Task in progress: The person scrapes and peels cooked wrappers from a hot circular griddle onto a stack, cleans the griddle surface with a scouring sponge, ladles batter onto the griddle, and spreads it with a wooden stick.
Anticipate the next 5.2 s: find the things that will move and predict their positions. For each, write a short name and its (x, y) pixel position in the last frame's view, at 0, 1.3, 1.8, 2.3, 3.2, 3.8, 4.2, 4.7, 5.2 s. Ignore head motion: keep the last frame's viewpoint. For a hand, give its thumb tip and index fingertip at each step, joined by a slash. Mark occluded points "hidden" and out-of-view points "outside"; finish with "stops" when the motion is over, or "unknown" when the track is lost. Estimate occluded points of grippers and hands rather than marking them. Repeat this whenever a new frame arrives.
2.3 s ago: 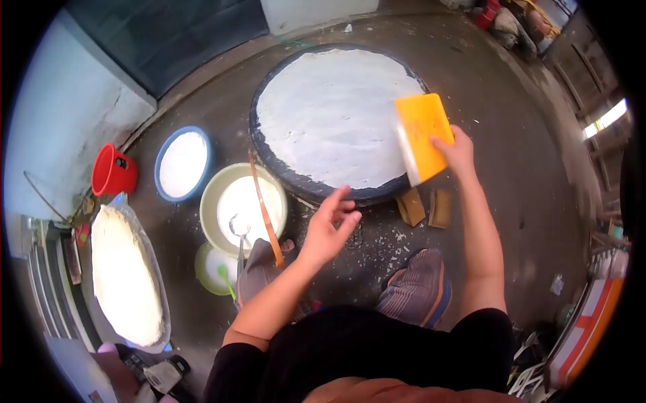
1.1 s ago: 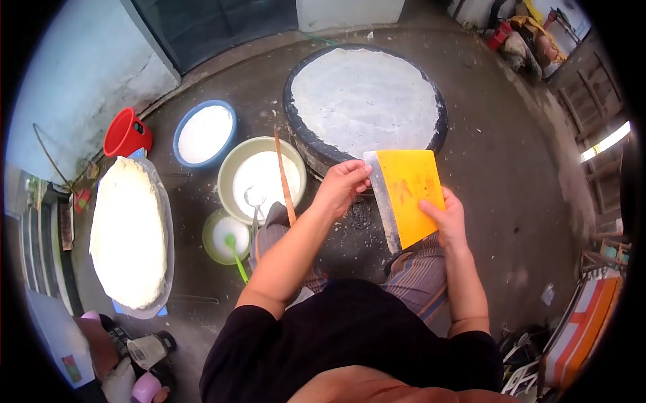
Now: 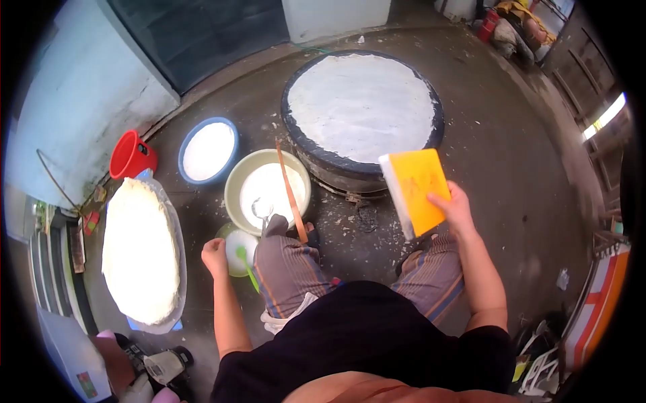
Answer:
yellow plastic scraper: (417, 191) (416, 65) (335, 47) (332, 174) (402, 174) (356, 226) stops
large thin white wrapper: (361, 108) (361, 108) (361, 108) (359, 93) (361, 104) (372, 104) (373, 98) (389, 76) (375, 72)
left hand: (222, 242)/(219, 239) (291, 196)/(282, 180) (292, 188)/(284, 177) (288, 218)/(278, 203) (292, 246)/(284, 230) (361, 165)/(365, 149) (363, 135)/(359, 137) (381, 94)/(380, 92) (345, 89)/(343, 87)
right hand: (430, 195)/(433, 187) (423, 62)/(427, 51) (346, 41)/(336, 31) (321, 174)/(322, 173) (404, 182)/(415, 178) (375, 236)/(371, 224) (376, 238)/(372, 229) stops

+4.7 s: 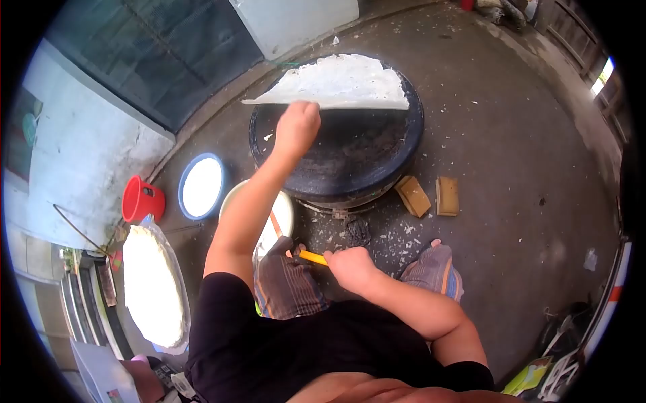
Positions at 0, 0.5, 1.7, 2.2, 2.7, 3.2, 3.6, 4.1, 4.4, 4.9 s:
yellow plastic scraper: (314, 258) (313, 260) (315, 262) (318, 237) (316, 209) (141, 212) (162, 313) (217, 245) (205, 227) (157, 271)
large thin white wrapper: (331, 86) (320, 84) (327, 106) (327, 149) (231, 142) (156, 191) (146, 276) (155, 287) stops
left hand: (314, 114)/(313, 112) (278, 118)/(277, 116) (291, 134)/(292, 140) (258, 190)/(259, 193) (144, 156)/(144, 155) (90, 238)/(88, 227) (133, 345)/(126, 338) (169, 339)/(167, 336) (171, 342)/(164, 336) (166, 290)/(168, 287)
right hand: (337, 265)/(334, 259) (335, 267)/(332, 262) (338, 270)/(335, 263) (346, 243)/(347, 231) (321, 154)/(345, 108) (104, 176)/(106, 167) (139, 290)/(130, 286) (193, 212)/(189, 198) (199, 213)/(202, 219) (180, 270)/(183, 257)

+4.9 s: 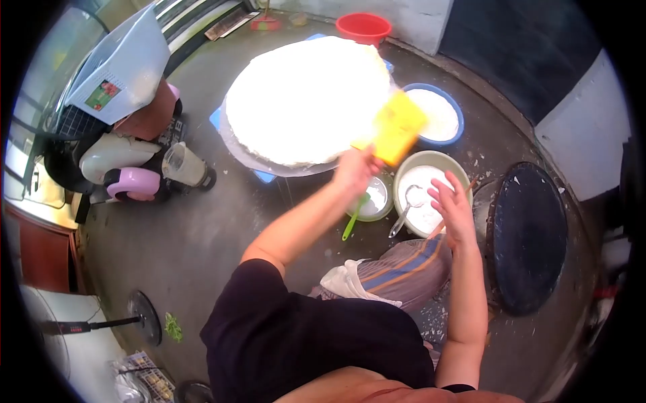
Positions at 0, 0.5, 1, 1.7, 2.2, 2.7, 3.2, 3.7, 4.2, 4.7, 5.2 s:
yellow plastic scraper: (394, 127) (331, 117) stops
long wooden spreading stick: (440, 226) (440, 226) (476, 195) (541, 231) (542, 258) (465, 222) (448, 222) stops
gray steel wool scourer: (448, 290) (448, 290) (448, 290) (448, 290) (448, 290) (448, 290) (448, 290) (447, 291) (529, 302) (564, 257) (562, 259)
left hand: (371, 144)/(375, 145) (326, 146)/(331, 145) (399, 240)/(406, 224) (426, 251)/(438, 235) (428, 251)/(438, 234) (427, 253)/(439, 238) (429, 256)/(439, 236) (449, 269)/(459, 246) (459, 260)/(467, 240) (481, 251)/(487, 236) (476, 240)/(480, 223)
right hand: (445, 186)/(445, 175) (436, 253)/(438, 255) (469, 243)/(469, 240) (534, 256)/(540, 243) (526, 290)/(535, 283) (460, 261)/(471, 249) (431, 294)/(433, 292) (436, 297)/(441, 296) (527, 312)/(533, 305) (565, 261)/(567, 256) (564, 262)/(565, 258)

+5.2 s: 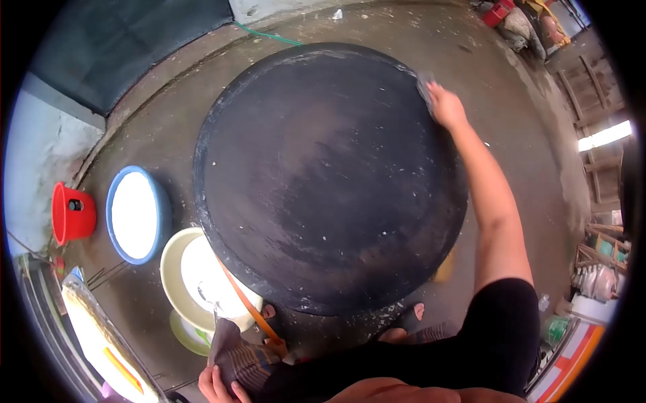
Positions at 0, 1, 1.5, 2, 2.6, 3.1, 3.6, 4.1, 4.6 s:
gray steel wool scourer: (426, 91) (306, 53) (437, 87) (203, 151) (454, 201) (443, 109) (351, 325) (363, 306) (363, 306)
left hand: (233, 382)/(214, 366) (236, 381)/(212, 370) (227, 382)/(205, 368) (250, 400)/(224, 388) (242, 400)/(221, 388) (250, 401)/(233, 389) outside outside outside
right hand: (433, 94)/(428, 85) (311, 53)/(305, 47) (427, 80)/(427, 74) (208, 163)/(193, 161) (459, 218)/(454, 203) (452, 118)/(446, 107) (371, 345)/(358, 337) (397, 300)/(406, 295) (404, 282)/(433, 261)

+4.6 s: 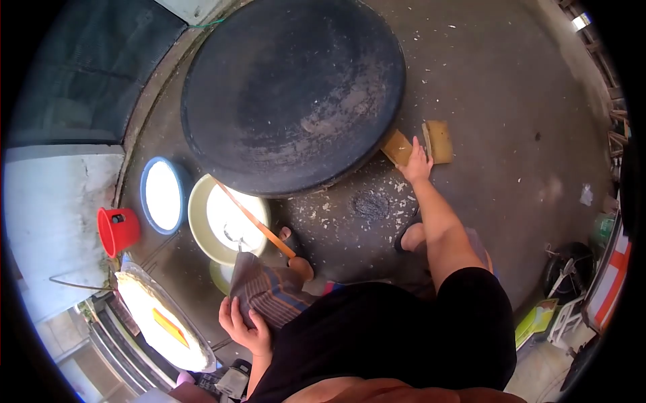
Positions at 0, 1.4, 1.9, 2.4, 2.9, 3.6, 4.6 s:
yellow-brown sponge block: (398, 149) (340, 322) (342, 339) (382, 98) (372, 29) (221, 80) (337, 232)
left hand: (250, 312)/(235, 300) (319, 305)/(315, 305) (320, 345)/(309, 298) (249, 318)/(220, 306) (235, 303)/(218, 288) (224, 268)/(210, 252) (236, 313)/(220, 300)
right hand: (397, 167)/(418, 138) (369, 318)/(362, 304) (367, 333)/(354, 282) (383, 102)/(399, 75) (363, 34)/(366, 17) (241, 82)/(237, 70) (336, 232)/(331, 218)

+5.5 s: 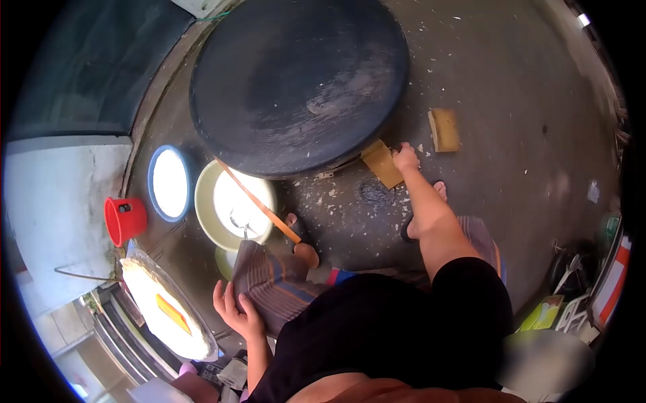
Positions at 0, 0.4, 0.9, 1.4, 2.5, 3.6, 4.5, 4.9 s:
long wooden spreading stick: (258, 204) (258, 204) (258, 204) (233, 193) (217, 272) (221, 262) (264, 210) (268, 219)
green plastic brush: (243, 268) (243, 268) (243, 268) (243, 268) (247, 274) (240, 276) (234, 279) (234, 279)
metal ladle: (244, 227) (244, 227) (244, 227) (244, 227) (244, 227) (244, 227) (247, 226) (232, 220)
left hand: (242, 296)/(230, 285) (242, 295)/(232, 284) (243, 303)/(230, 293) (239, 310)/(224, 301) (265, 278)/(253, 278) (256, 283)/(260, 283) (244, 259)/(246, 260) (245, 256)/(247, 255)
right hand: (396, 151)/(398, 147) (380, 168)/(407, 141) (303, 224)/(309, 212) (280, 239)/(280, 238) (228, 272)/(221, 265) (238, 253)/(229, 253) (343, 239)/(329, 224) (350, 243)/(334, 230)

